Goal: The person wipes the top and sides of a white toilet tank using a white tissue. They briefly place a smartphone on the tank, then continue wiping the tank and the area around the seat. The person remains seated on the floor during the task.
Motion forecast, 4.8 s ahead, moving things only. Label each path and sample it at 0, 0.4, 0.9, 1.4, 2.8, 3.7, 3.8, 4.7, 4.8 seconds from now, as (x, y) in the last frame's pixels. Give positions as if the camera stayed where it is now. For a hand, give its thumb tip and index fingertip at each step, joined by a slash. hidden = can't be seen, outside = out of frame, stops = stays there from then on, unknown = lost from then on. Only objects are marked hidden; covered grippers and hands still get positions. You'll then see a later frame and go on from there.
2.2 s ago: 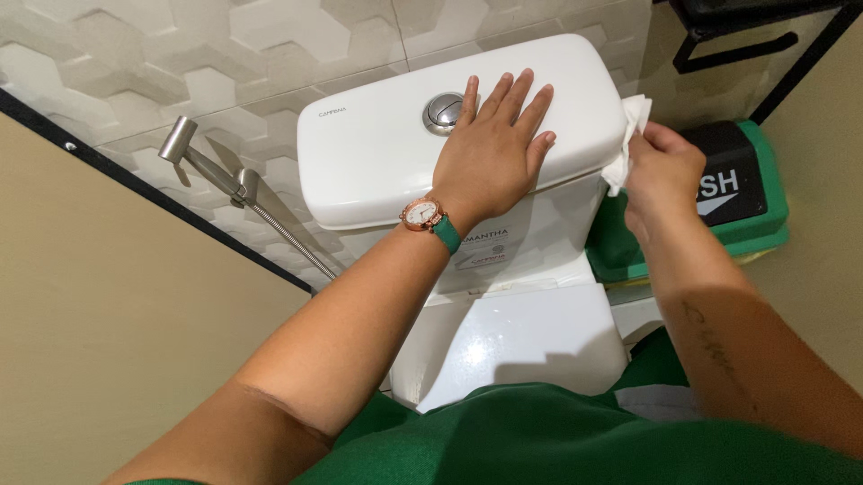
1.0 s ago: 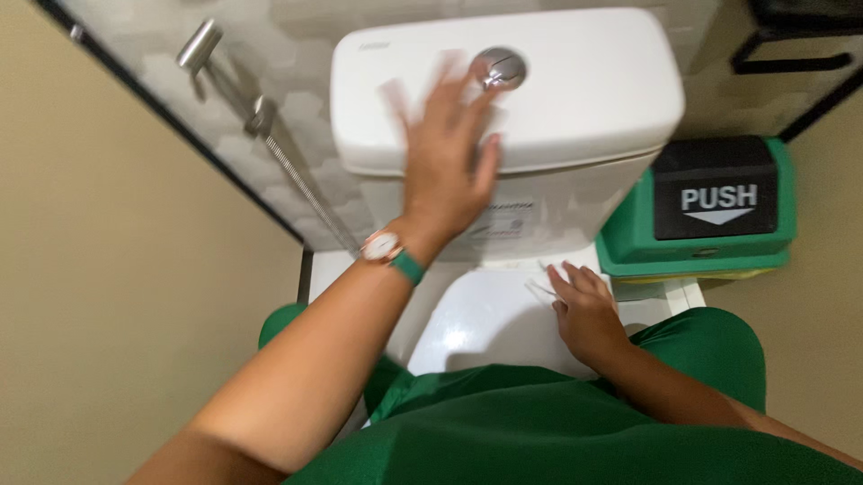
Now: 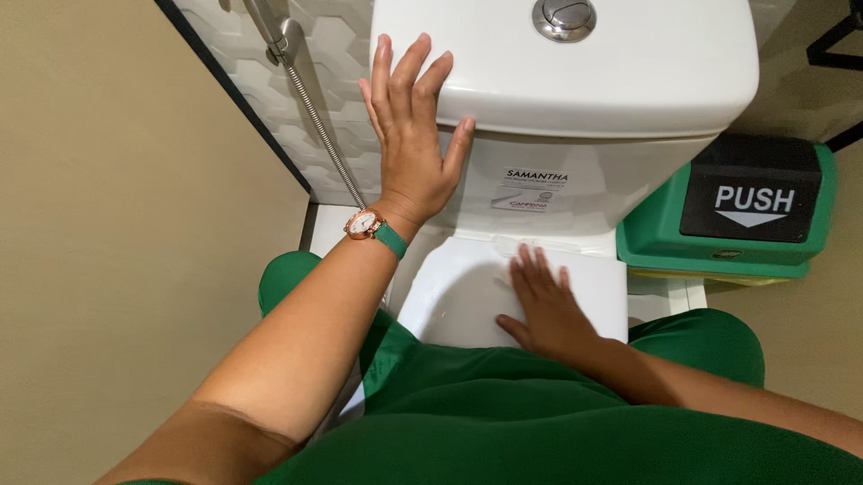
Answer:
white tissue: (512, 256) (464, 255) (451, 256) hidden (566, 269) (521, 256) (487, 254) (498, 194) (489, 173)
left hand: (468, 121)/(449, 58) (460, 121)/(454, 61) (459, 123)/(452, 63) (467, 125)/(456, 65) (467, 124)/(453, 71) (463, 122)/(449, 66) (462, 121)/(449, 65) (445, 122)/(451, 66) (443, 123)/(452, 66)
right hand: (498, 321)/(514, 261) (473, 328)/(472, 267) (452, 317)/(454, 255) (464, 337)/(461, 275) (554, 326)/(564, 262) (553, 291)/(524, 250) (529, 282)/(493, 244) (513, 196)/(501, 194) (501, 177)/(496, 177)

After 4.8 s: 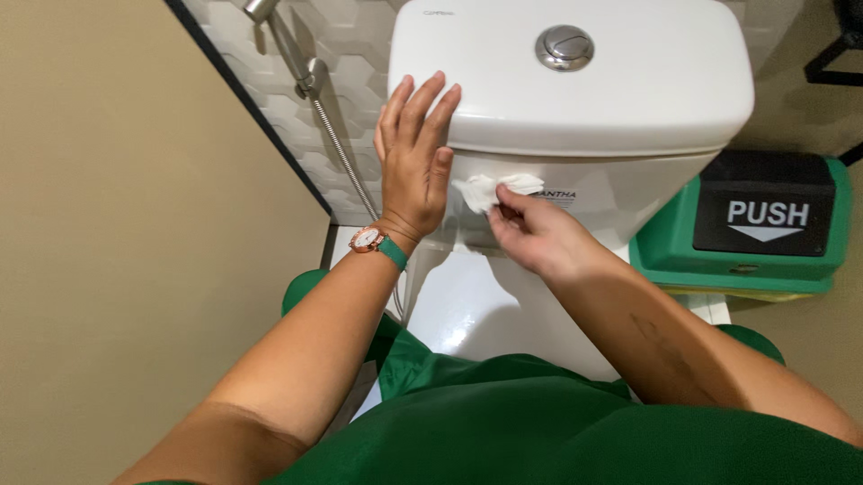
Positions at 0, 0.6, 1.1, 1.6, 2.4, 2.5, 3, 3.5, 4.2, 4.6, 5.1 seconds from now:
white tissue: (494, 189) (468, 186) (478, 173) (474, 167) (460, 175) (459, 175) (452, 173) (455, 176) (418, 191) (404, 186) (398, 182)
left hand: (450, 144)/(457, 91) (425, 180)/(399, 161) (483, 170)/(474, 175) (487, 165)/(467, 169) (460, 171)/(454, 169) (461, 170)/(456, 169) (453, 169)/(443, 169) (455, 173)/(445, 169) (422, 179)/(416, 179) (408, 181)/(393, 173) (397, 180)/(395, 174)
right hand: (506, 192)/(500, 192) (481, 184)/(482, 185) (518, 185)/(506, 186) (517, 143)/(527, 89) (503, 160)/(521, 98) (504, 158)/(521, 98) (504, 160)/(522, 100) (502, 160)/(518, 101) (498, 164)/(515, 103) stops

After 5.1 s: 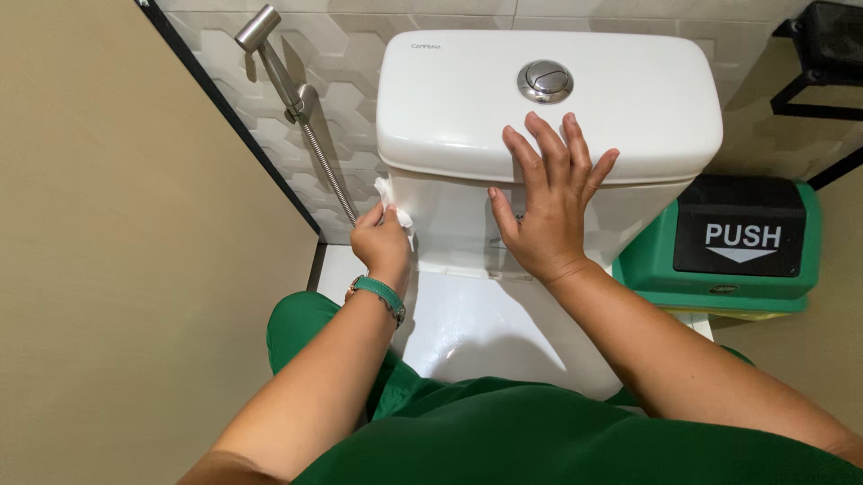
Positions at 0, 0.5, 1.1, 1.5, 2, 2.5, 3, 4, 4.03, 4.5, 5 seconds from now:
white tissue: (391, 203) (382, 168) (376, 170) (387, 193) (381, 180) (390, 218) (396, 209) (406, 229) (407, 224) (400, 207) (478, 234)
left hand: (390, 202)/(388, 195) (383, 175)/(378, 157) (390, 192)/(369, 162) (389, 208)/(384, 185) (386, 202)/(379, 181) (398, 232)/(390, 213) (403, 212)/(409, 205) (402, 224)/(400, 231) (400, 220)/(398, 227) (397, 207)/(391, 209) (470, 230)/(475, 230)
right hand: (491, 194)/(504, 137) (493, 195)/(503, 136) (497, 191)/(504, 133) (497, 193)/(504, 134) (495, 194)/(503, 135) (497, 195)/(503, 136) (498, 194)/(504, 134) (498, 194)/(502, 134) (497, 193)/(502, 134) (495, 193)/(500, 134) (545, 220)/(540, 198)

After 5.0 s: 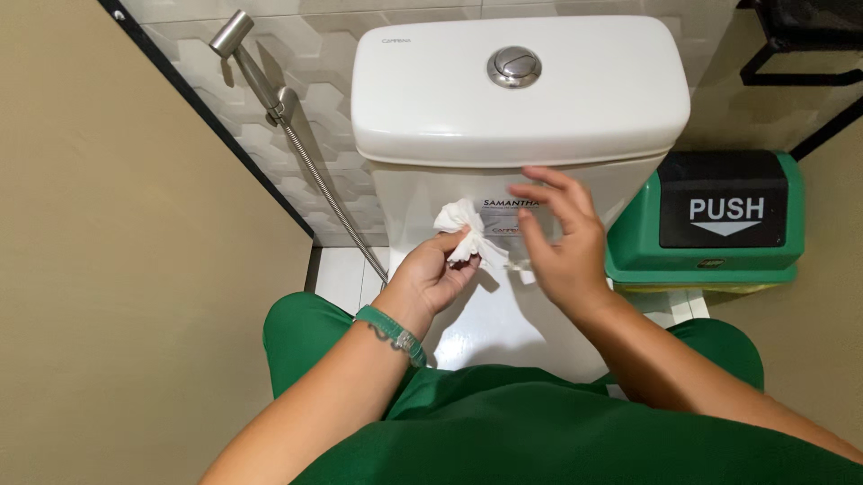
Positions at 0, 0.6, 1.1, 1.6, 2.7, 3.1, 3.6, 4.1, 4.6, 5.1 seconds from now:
white tissue: (467, 233) (516, 255) (502, 263) (496, 259) (460, 218) (452, 213) (458, 209) (490, 247) (583, 213) (544, 196)
left hand: (459, 230)/(464, 229) (501, 255)/(505, 252) (500, 261)/(507, 255) (497, 253)/(506, 247) (430, 129)/(437, 128) (435, 134)/(442, 128) (454, 150)/(465, 109) (454, 150)/(464, 109) (489, 160)/(496, 104) (490, 161)/(506, 105)
right hand: (525, 213)/(519, 193) (530, 246)/(521, 247) (513, 255)/(522, 246) (510, 259)/(511, 256) (446, 213)/(442, 214) (444, 215)/(438, 214) (453, 218)/(447, 216) (496, 248)/(495, 248) (596, 209)/(603, 211) (563, 200)/(575, 192)

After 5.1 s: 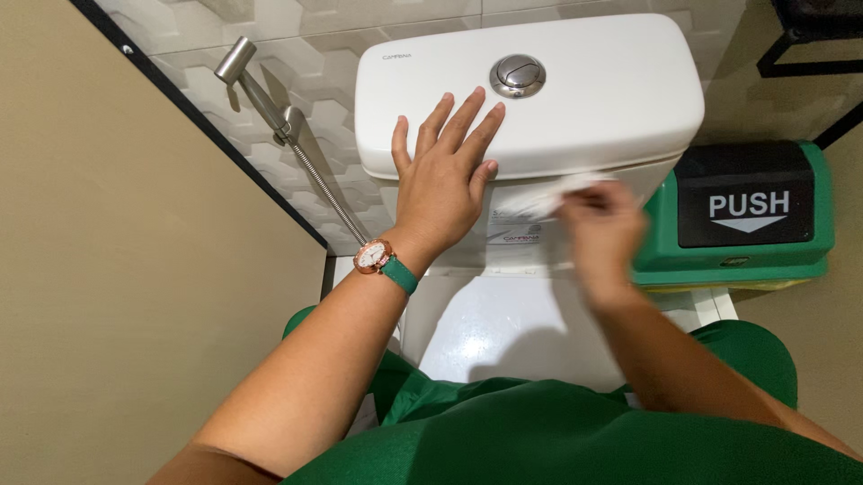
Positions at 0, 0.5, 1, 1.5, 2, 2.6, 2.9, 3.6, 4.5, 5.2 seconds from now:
white tissue: (550, 197) (618, 192) (608, 231) (586, 244) (621, 210) (658, 201) (647, 221) (674, 171) (619, 239) (586, 230)
left hand: (491, 166)/(503, 109) (489, 164)/(499, 108) (546, 174)/(562, 108) (594, 176)/(626, 108) (594, 174)/(622, 109) stops
right hand: (569, 200)/(581, 191) (622, 187)/(641, 183) (610, 223)/(620, 220) (596, 234)/(596, 236) (631, 209)/(630, 205) (662, 206)/(660, 196) (667, 200)/(657, 192) (680, 179)/(675, 171) (624, 238)/(630, 233) (578, 228)/(575, 227)

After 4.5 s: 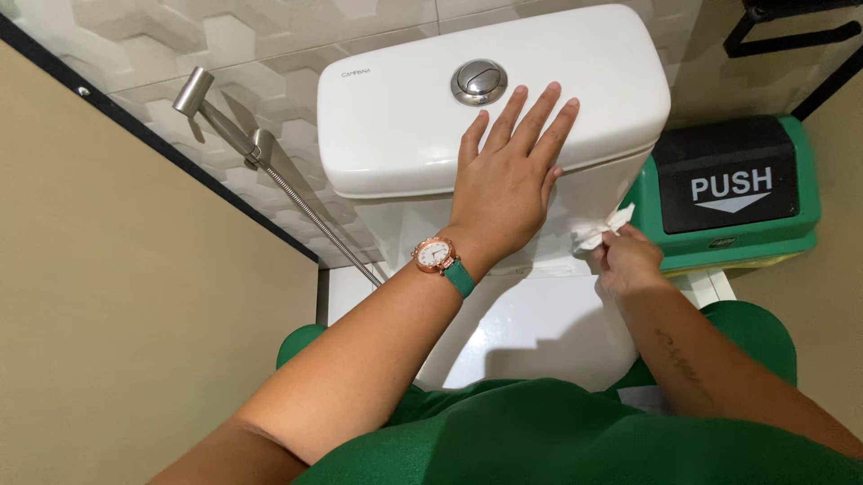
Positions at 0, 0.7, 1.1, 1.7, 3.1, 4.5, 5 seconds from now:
white tissue: (604, 228) (568, 222) (567, 210) (624, 197) (613, 223) (579, 205) (614, 163)
right hand: (607, 226)/(614, 220) (560, 222)/(557, 221) (562, 213)/(561, 212) (628, 199)/(630, 191) (624, 208)/(624, 200) (578, 210)/(575, 209) (626, 175)/(633, 166)

